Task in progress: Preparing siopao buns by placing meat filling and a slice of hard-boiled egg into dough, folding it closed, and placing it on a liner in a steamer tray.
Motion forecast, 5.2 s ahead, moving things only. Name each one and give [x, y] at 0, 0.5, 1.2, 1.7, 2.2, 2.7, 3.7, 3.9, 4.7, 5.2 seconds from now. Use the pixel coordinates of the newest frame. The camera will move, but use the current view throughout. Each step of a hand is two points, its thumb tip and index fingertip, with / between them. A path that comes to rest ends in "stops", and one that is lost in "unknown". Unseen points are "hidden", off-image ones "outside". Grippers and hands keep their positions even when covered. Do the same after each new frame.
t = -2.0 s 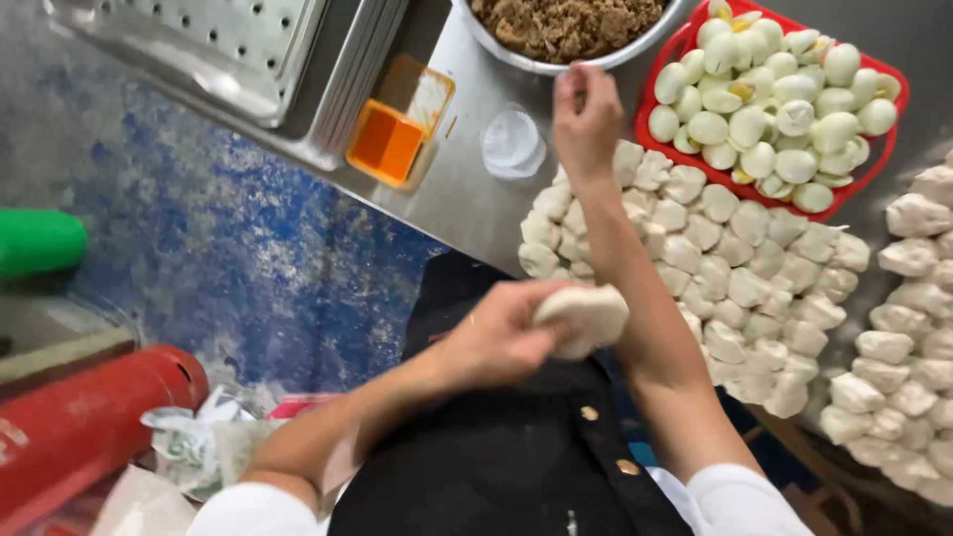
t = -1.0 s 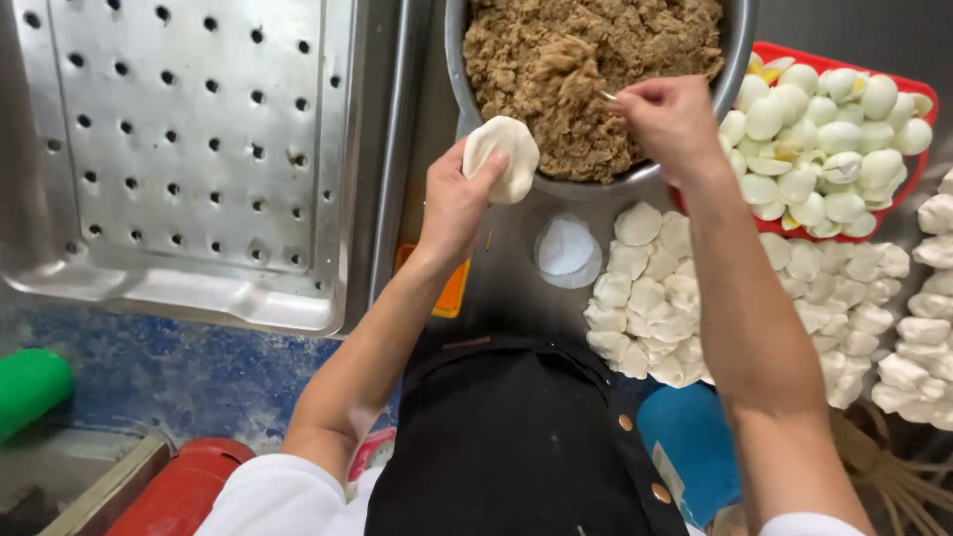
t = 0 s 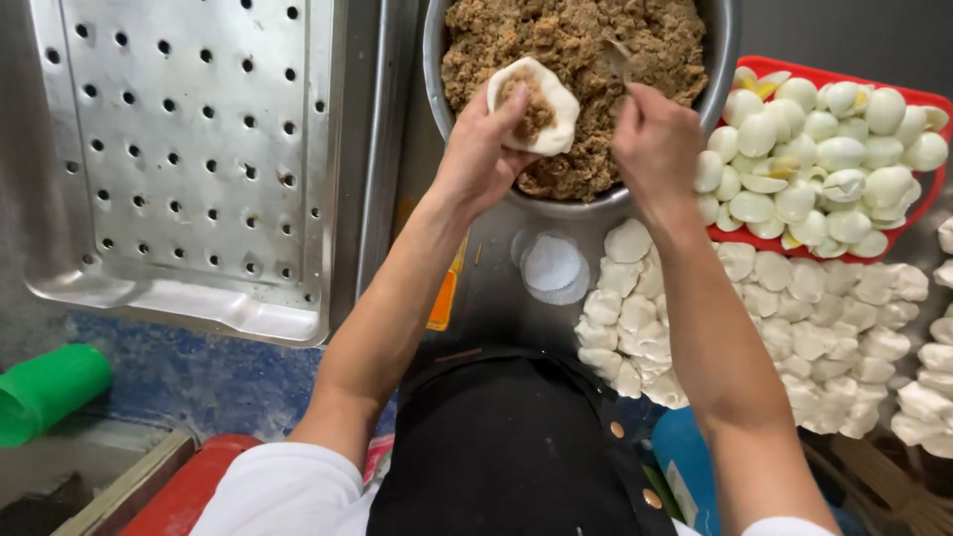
white dough wrapper (siopao bun): [533, 107] [521, 123] [575, 94] [521, 135] [578, 110] [567, 128] [508, 198] [479, 229] [503, 323] [523, 326]
metal spoon: [621, 65] [608, 101] [639, 72] [619, 104] [614, 105] [632, 137] [659, 198] [659, 198] hidden hidden
hard-boiled egg slice: hidden hidden hidden hidden hidden hidden [760, 144] [634, 287] [543, 325] [564, 344]
left hand: [521, 88]/[530, 72] [526, 117]/[519, 84] [556, 72]/[573, 66] [531, 125]/[525, 106] [558, 81]/[582, 77] [578, 120]/[571, 90] [516, 197]/[514, 166] [486, 226]/[484, 193] [515, 328]/[514, 309] [532, 315]/[538, 307]
right hand: [639, 93]/[636, 94] [620, 113]/[613, 114] [648, 145]/[654, 108] [634, 122]/[623, 114] [626, 164]/[627, 125] [638, 184]/[642, 151] [740, 147]/[767, 130] [627, 313]/[629, 286] [545, 329]/[550, 310] [576, 343]/[578, 334]

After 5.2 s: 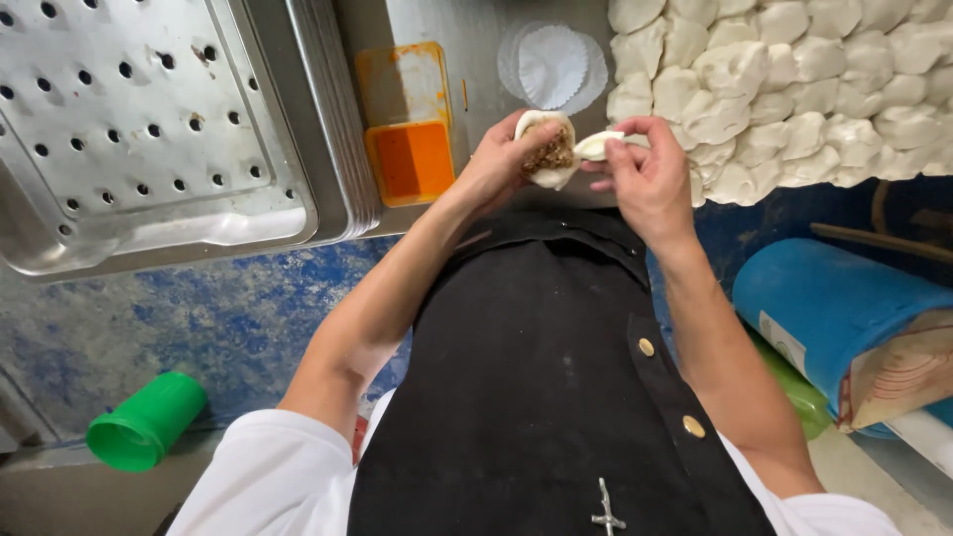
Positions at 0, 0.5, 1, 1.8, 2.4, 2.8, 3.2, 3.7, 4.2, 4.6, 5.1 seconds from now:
white dough wrapper (siopao bun): [546, 147] [551, 154] [547, 152] [490, 129] [503, 133] [511, 141] [519, 88] [540, 42] outside outside outside
hard-boiled egg slice: [599, 146] [575, 154] [545, 144] [494, 127] [505, 131] [513, 138] [521, 89] [540, 39] outside hidden hidden
left hand: [552, 125]/[560, 121] [562, 156]/[567, 122] [559, 163]/[570, 115] [489, 116]/[492, 85] [502, 121]/[509, 88] [515, 137]/[523, 96] [517, 92]/[511, 38] [546, 53]/outside outside outside outside
right hand: [612, 138]/[613, 129] [591, 156]/[590, 143] [562, 143]/[557, 128] [563, 155]/[571, 149] [571, 155]/[575, 138] [529, 115]/[521, 97] [553, 133]/[567, 98] [589, 50]/[587, 27] outside outside outside

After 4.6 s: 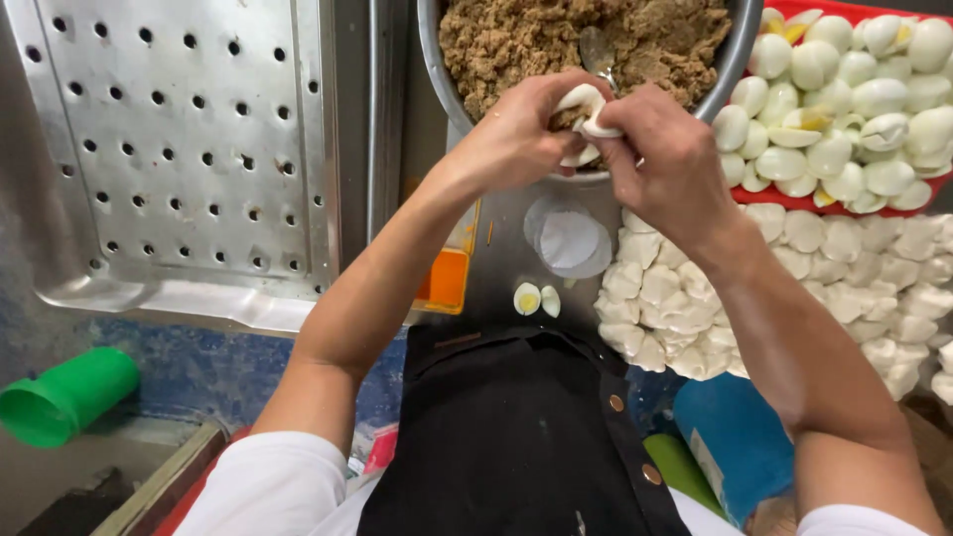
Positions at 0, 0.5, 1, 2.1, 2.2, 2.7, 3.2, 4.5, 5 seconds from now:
white dough wrapper (siopao bun): [581, 124] [578, 108] [565, 118] [563, 114] [559, 114] [531, 168] [530, 196] [544, 194] [558, 221]
left hand: [584, 141]/[611, 101] [575, 114]/[576, 22] [561, 107]/[584, 65] [536, 150]/[540, 29] [518, 115]/[534, 44] [470, 162]/[543, 116] [459, 167]/[593, 114] [512, 114]/[554, 162] [532, 139]/[602, 162]
right hand: [603, 122]/[611, 110] [601, 112]/[612, 102] [571, 124]/[587, 111] [560, 138]/[576, 108] [562, 137]/[578, 116] [554, 185]/[566, 146] [560, 214]/[568, 184] [554, 237]/[560, 182] [541, 263]/[557, 195]

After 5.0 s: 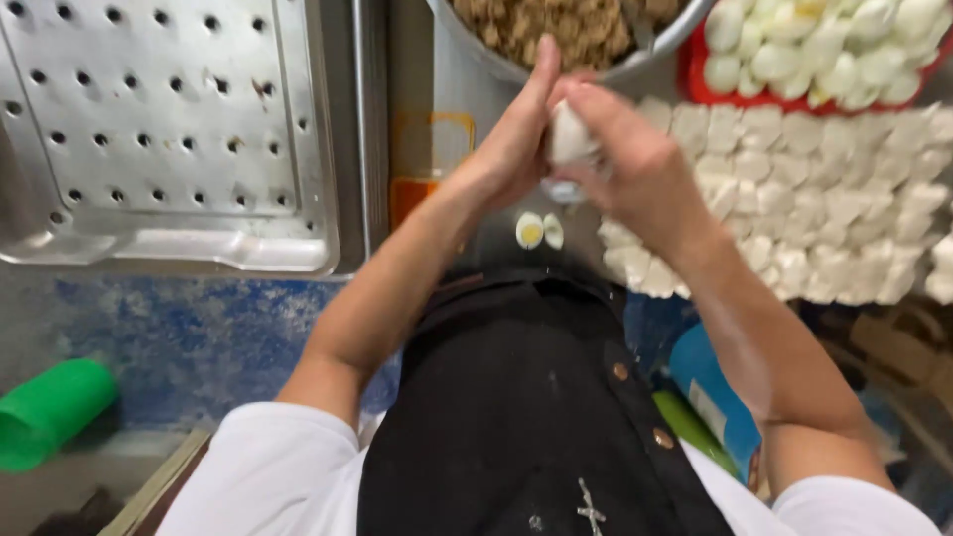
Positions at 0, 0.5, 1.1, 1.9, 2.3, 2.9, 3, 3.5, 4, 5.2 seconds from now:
white dough wrapper (siopao bun): [570, 134] [558, 166] [275, 128] [250, 110] stops
white dough wrapper (siopao bun): hidden hidden hidden [733, 191] [743, 177] [546, 213] [570, 184] [551, 200] [510, 157] outside
metal spoon: [639, 22] [639, 22] [639, 22] [639, 22] [639, 22] [639, 22] [639, 22] [639, 22] outside outside
round white paper liner: [564, 186] [561, 169] [433, 140] [255, 100] stops
left hand: [540, 46]/[608, 79] [483, 136]/[494, 146] [497, 128]/[539, 128] [526, 138]/[550, 151] [584, 120]/[620, 137] [593, 114]/[659, 47] [519, 61]/[629, 20] [542, 79]/[589, 66] [520, 153]/[525, 156] outside
right hand: [558, 173]/[577, 87] [557, 186]/[556, 152] [273, 170]/[238, 84] [719, 196]/[746, 174] [745, 186]/[764, 172] [551, 118]/[614, 38] [520, 85]/[594, 19] [595, 191]/[604, 163] [650, 38]/[667, 25] outside

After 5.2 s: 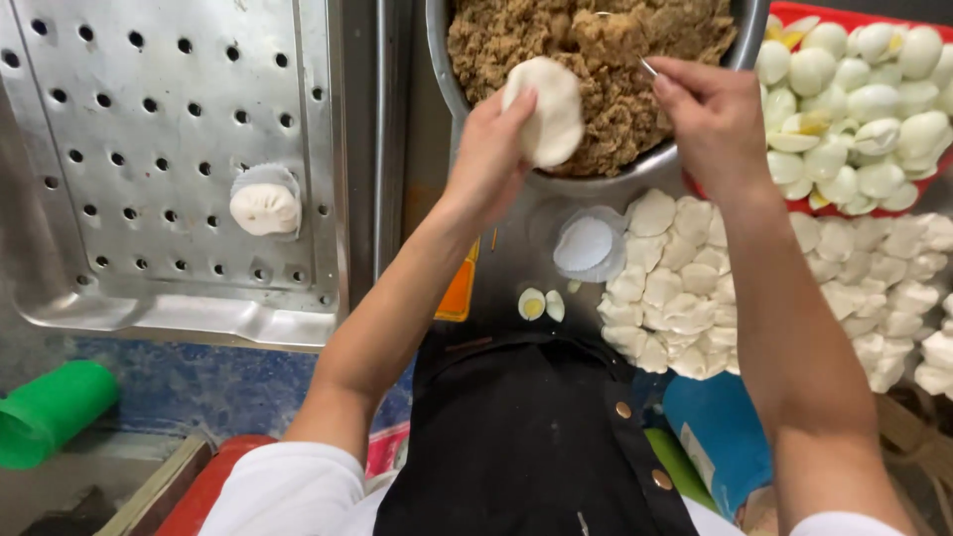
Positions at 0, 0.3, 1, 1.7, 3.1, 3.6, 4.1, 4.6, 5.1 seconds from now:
white dough wrapper (siopao bun): [543, 112] [610, 32] [547, 90] [557, 110] [527, 272] [542, 298] [550, 313] [534, 298] [543, 315]
metal spoon: [643, 63] [628, 26] [658, 85] [624, 122] [620, 289] stops
hard-boiled egg slice: [555, 305] [555, 305] [555, 305] [555, 305] [585, 294] [566, 282] [567, 298] [538, 267] [544, 284]
small egg yolk piece: [573, 286] [573, 286] [573, 286] [573, 286] hidden hidden hidden hidden [604, 301]
left hand: [533, 90]/[550, 78] [577, 4]/outside [555, 79]/[552, 54] [569, 104]/[560, 71] [514, 281]/[530, 234] [553, 324]/[556, 272] [553, 344]/[568, 283] [534, 325]/[543, 264] [536, 315]/[556, 281]
right hand: [654, 86]/[643, 70] [645, 105]/[647, 54] [674, 117]/[661, 91] [639, 173]/[642, 137] [584, 314]/[593, 300] [567, 321]/[577, 308] [565, 348]/[582, 333] [568, 313]/[577, 300] [595, 335]/[613, 309]

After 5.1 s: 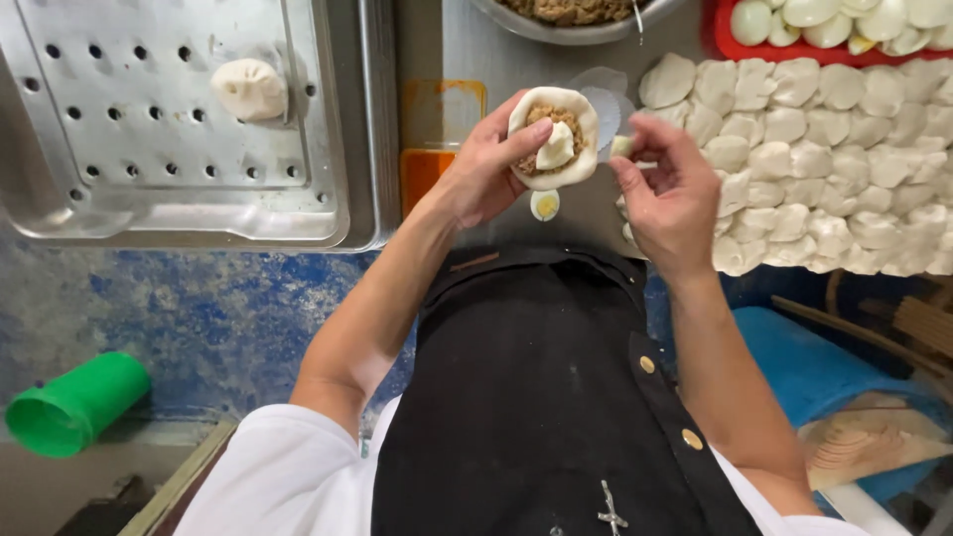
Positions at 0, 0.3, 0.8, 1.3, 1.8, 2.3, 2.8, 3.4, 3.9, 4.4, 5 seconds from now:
white dough wrapper (siopao bun): [554, 137] [564, 141] [587, 138] [599, 157] [593, 173] [584, 124] [590, 142] [594, 120] [596, 133] [596, 147] [578, 162]
hard-boiled egg slice: [555, 146] [561, 160] [581, 152] [579, 147] [577, 142] [574, 137] hidden hidden hidden hidden hidden
small egg yolk piece: [621, 146] [573, 120] [593, 121] [610, 145] hidden hidden hidden hidden hidden hidden hidden
left hand: [546, 125]/[566, 103] [562, 142]/[578, 99] [581, 153]/[595, 89] [605, 168]/[630, 122] [595, 181]/[634, 145] [559, 125]/[586, 69] [578, 141]/[610, 96] [587, 130]/[586, 76] [551, 138]/[592, 80] [565, 125]/[613, 112] [571, 98]/[644, 108]
right hand: [613, 162]/[631, 125] [587, 124]/[591, 101] [624, 151]/[647, 143] [618, 169]/[632, 130] [604, 182]/[615, 167] [596, 154]/[639, 87] [591, 160]/[617, 146] [600, 132]/[618, 114] [629, 143]/[624, 130] [616, 155]/[628, 133] [603, 173]/[607, 154]

